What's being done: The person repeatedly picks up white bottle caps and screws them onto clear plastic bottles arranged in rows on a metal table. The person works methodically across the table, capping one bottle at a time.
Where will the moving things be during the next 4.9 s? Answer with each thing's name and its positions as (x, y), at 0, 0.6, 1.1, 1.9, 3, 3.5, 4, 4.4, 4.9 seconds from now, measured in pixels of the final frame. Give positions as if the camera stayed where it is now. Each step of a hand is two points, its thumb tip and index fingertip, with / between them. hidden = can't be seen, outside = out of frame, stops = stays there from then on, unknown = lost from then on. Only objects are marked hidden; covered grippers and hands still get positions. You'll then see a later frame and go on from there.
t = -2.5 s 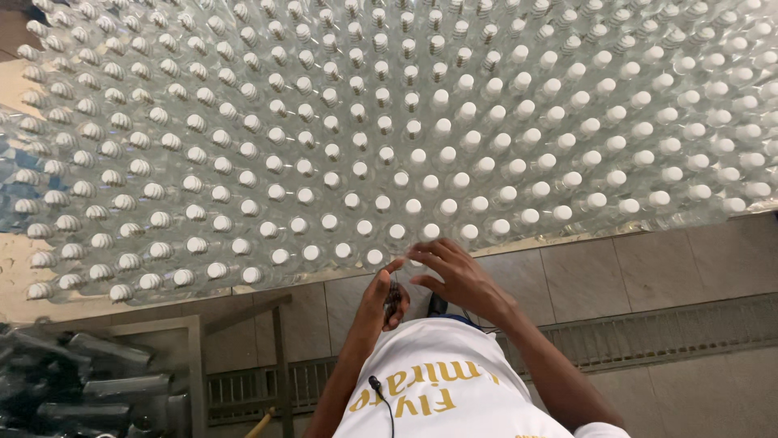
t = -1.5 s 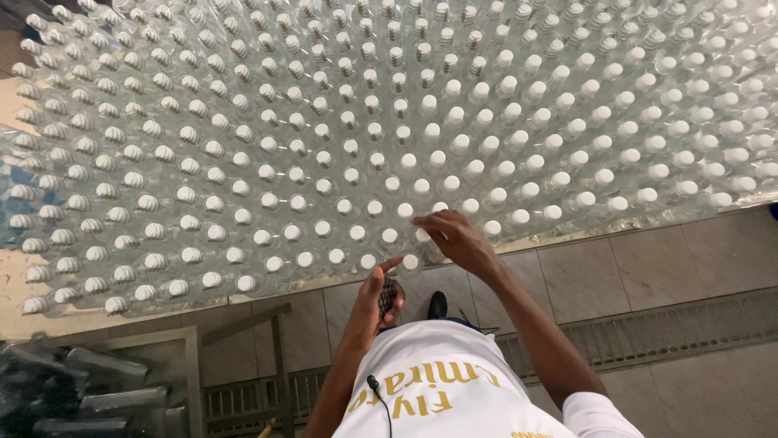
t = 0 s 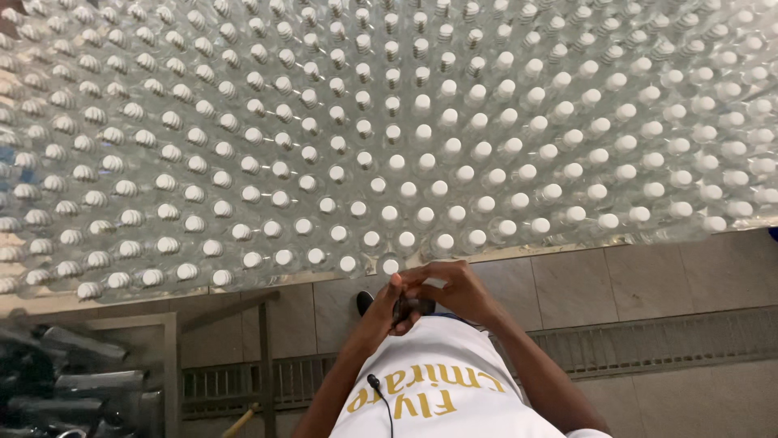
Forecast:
stack of striped clear shrink sleeves: (404, 307) (363, 290) (360, 292) (365, 290) (378, 284) (369, 282) (357, 285) (357, 284) (370, 285)
striped clear shrink sleeve: hidden hidden hidden hidden hidden (387, 236) (385, 208) stops
left hand: (393, 271)/(432, 275) (345, 264)/(378, 258) (343, 263)/(377, 259) (348, 264)/(382, 261) (368, 256)/(397, 261) (353, 252)/(386, 249) (337, 258)/(371, 250) (338, 257)/(372, 251) (351, 258)/(383, 250)
right hand: (409, 294)/(403, 282) (410, 234)/(397, 228) (408, 229)/(390, 226) (409, 247)/(398, 232) (383, 281)/(379, 267) (389, 234)/(385, 225) (379, 208)/(376, 197) (391, 213)/(382, 209) (398, 214)/(382, 205)

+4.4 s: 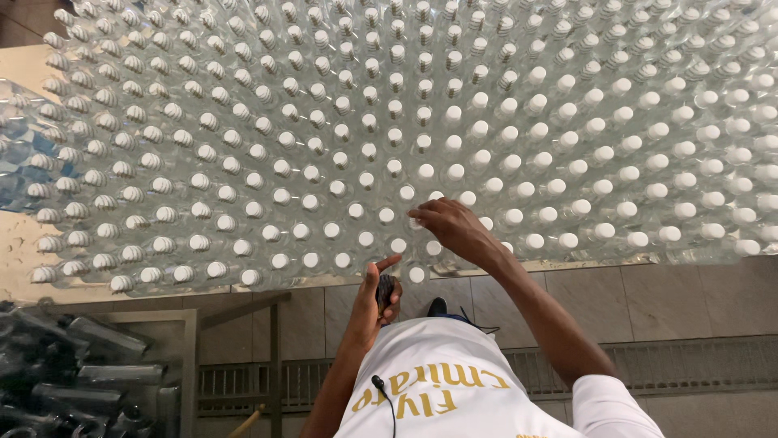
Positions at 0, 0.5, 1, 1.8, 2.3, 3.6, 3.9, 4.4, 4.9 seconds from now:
stack of striped clear shrink sleeves: (384, 291) (397, 292) (421, 295) (412, 263) (388, 252) (391, 254) (389, 255) (400, 254) (427, 253)
left hand: (367, 263)/(399, 258) (380, 265)/(410, 258) (395, 270)/(432, 261) (398, 226)/(436, 228) (378, 223)/(413, 225) (372, 228)/(407, 219) (370, 232)/(404, 221) (380, 228)/(413, 217) (412, 223)/(436, 219)
right hand: (420, 222)/(411, 217) (425, 223)/(410, 214) (431, 276)/(419, 263) (424, 241)/(414, 234) (433, 186)/(430, 174) (440, 187)/(429, 181) (443, 203)/(431, 199) (446, 206)/(429, 191) (434, 231)/(429, 219)

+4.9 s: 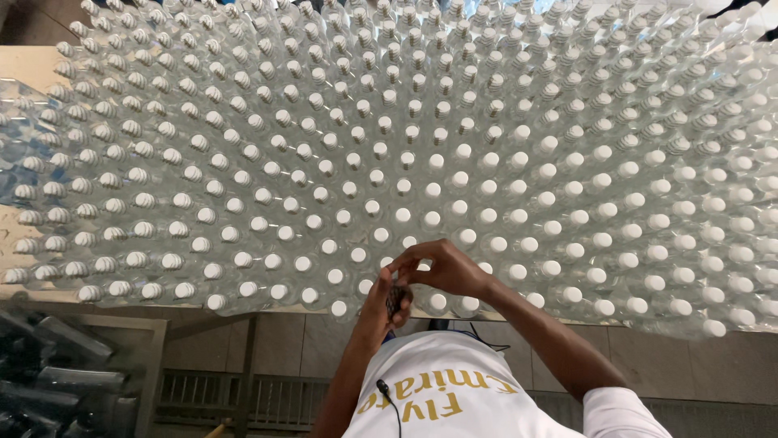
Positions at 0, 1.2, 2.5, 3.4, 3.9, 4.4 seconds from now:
stack of striped clear shrink sleeves: (394, 299) (372, 303) (398, 303) (367, 301) (378, 300) (418, 291)
left hand: (381, 269)/(409, 264) (355, 274)/(386, 266) (390, 271)/(413, 293) (351, 279)/(384, 266) (366, 275)/(398, 266) (410, 261)/(432, 284)
right hand: (398, 283)/(393, 272) (412, 209)/(402, 209) (406, 286)/(393, 274) (438, 159)/(434, 157) (435, 169)/(435, 155) (421, 288)/(425, 278)

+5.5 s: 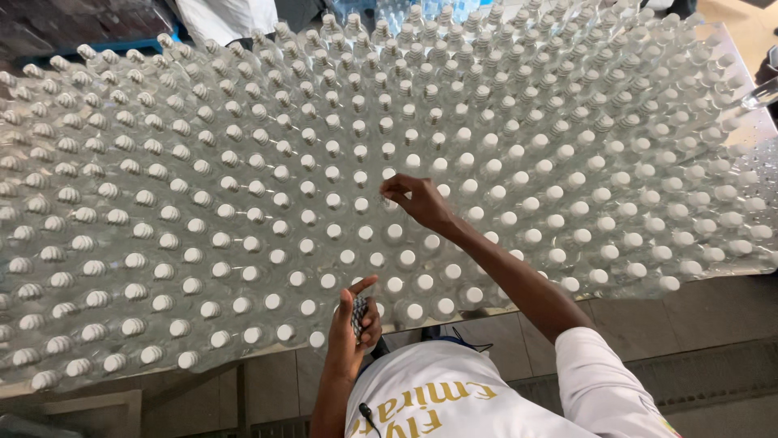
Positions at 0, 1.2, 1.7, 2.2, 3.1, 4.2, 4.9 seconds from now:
stack of striped clear shrink sleeves: (359, 314) (360, 314) (355, 320) (375, 310) (408, 308) (345, 324) (349, 323)
left hand: (345, 293)/(377, 279) (348, 291)/(381, 282) (341, 297)/(376, 287) (359, 287)/(393, 268) (398, 279)/(420, 299) (330, 301)/(367, 289) (336, 298)/(372, 289)
right hand: (383, 195)/(382, 189) (395, 206)/(375, 193) (394, 209)/(382, 200) (379, 284)/(369, 274) (417, 296)/(408, 287) (390, 225)/(387, 219) (402, 240)/(388, 228)

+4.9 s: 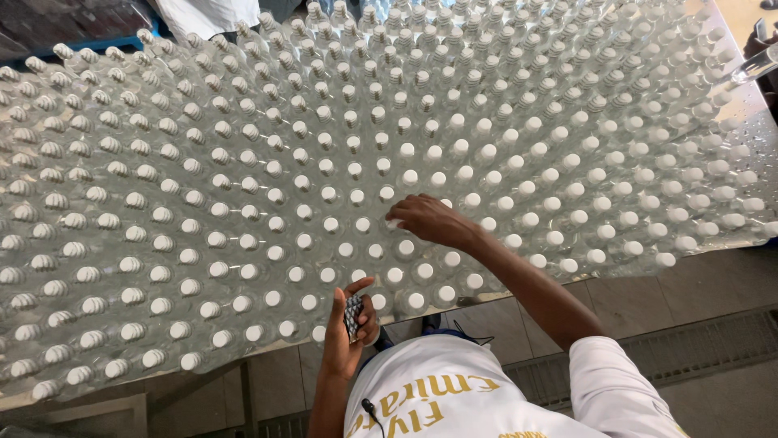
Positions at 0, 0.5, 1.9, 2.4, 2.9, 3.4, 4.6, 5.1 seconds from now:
stack of striped clear shrink sleeves: (353, 316) (354, 315) (384, 300) (365, 310) (371, 306) (385, 303) (398, 296) (365, 314)
striped clear shrink sleeve: hidden hidden (414, 185) (405, 146) (406, 149) hidden hidden hidden
striped clear shrink sleeve: hidden hidden hidden hidden hidden hidden (422, 213) (406, 172)
left hand: (339, 292)/(374, 280) (340, 289)/(374, 279) (374, 279)/(399, 265) (351, 289)/(377, 276) (358, 287)/(385, 272) (371, 273)/(402, 265) (385, 271)/(413, 256) (346, 294)/(375, 274)
right hand: (401, 230)/(386, 219) (399, 228)/(382, 218) (411, 187)/(409, 177) (405, 142)/(402, 136) (408, 152)/(407, 152) (392, 297)/(383, 290) (426, 214)/(419, 204) (406, 168)/(402, 161)

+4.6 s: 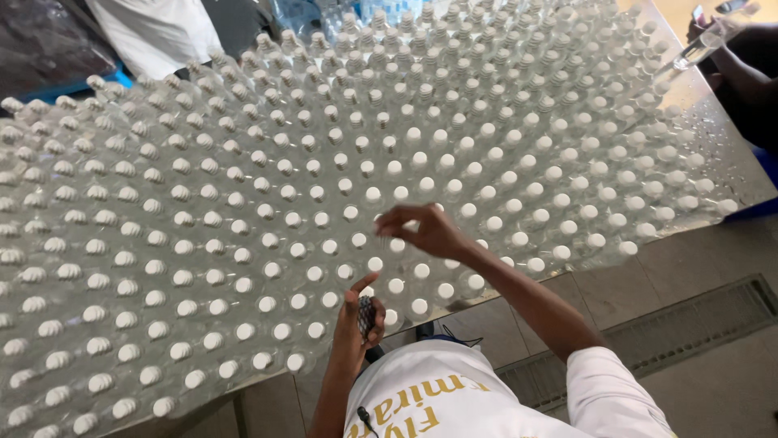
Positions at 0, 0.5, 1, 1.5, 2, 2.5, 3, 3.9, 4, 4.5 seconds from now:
stack of striped clear shrink sleeves: (366, 318) (335, 340) (341, 338) (355, 336) (386, 328) (397, 323) (381, 339) (326, 351) stops
striped clear shrink sleeve: (379, 232) (367, 192) (372, 194) (372, 191) (369, 191) hidden hidden hidden hidden hidden
left hand: (348, 295)/(379, 274) (312, 322)/(343, 298) (319, 318)/(353, 296) (333, 315)/(363, 293) (365, 310)/(389, 289) (369, 298)/(406, 301) (366, 304)/(402, 315) (306, 330)/(345, 311) stops
right hand: (383, 233)/(376, 224) (366, 188)/(361, 181) (372, 192)/(371, 192) (376, 199)/(356, 181) (377, 198)/(364, 191) (407, 319)/(394, 312) (386, 325)/(382, 323) (370, 214)/(363, 207) (375, 215)/(368, 212) (383, 227)/(364, 212)

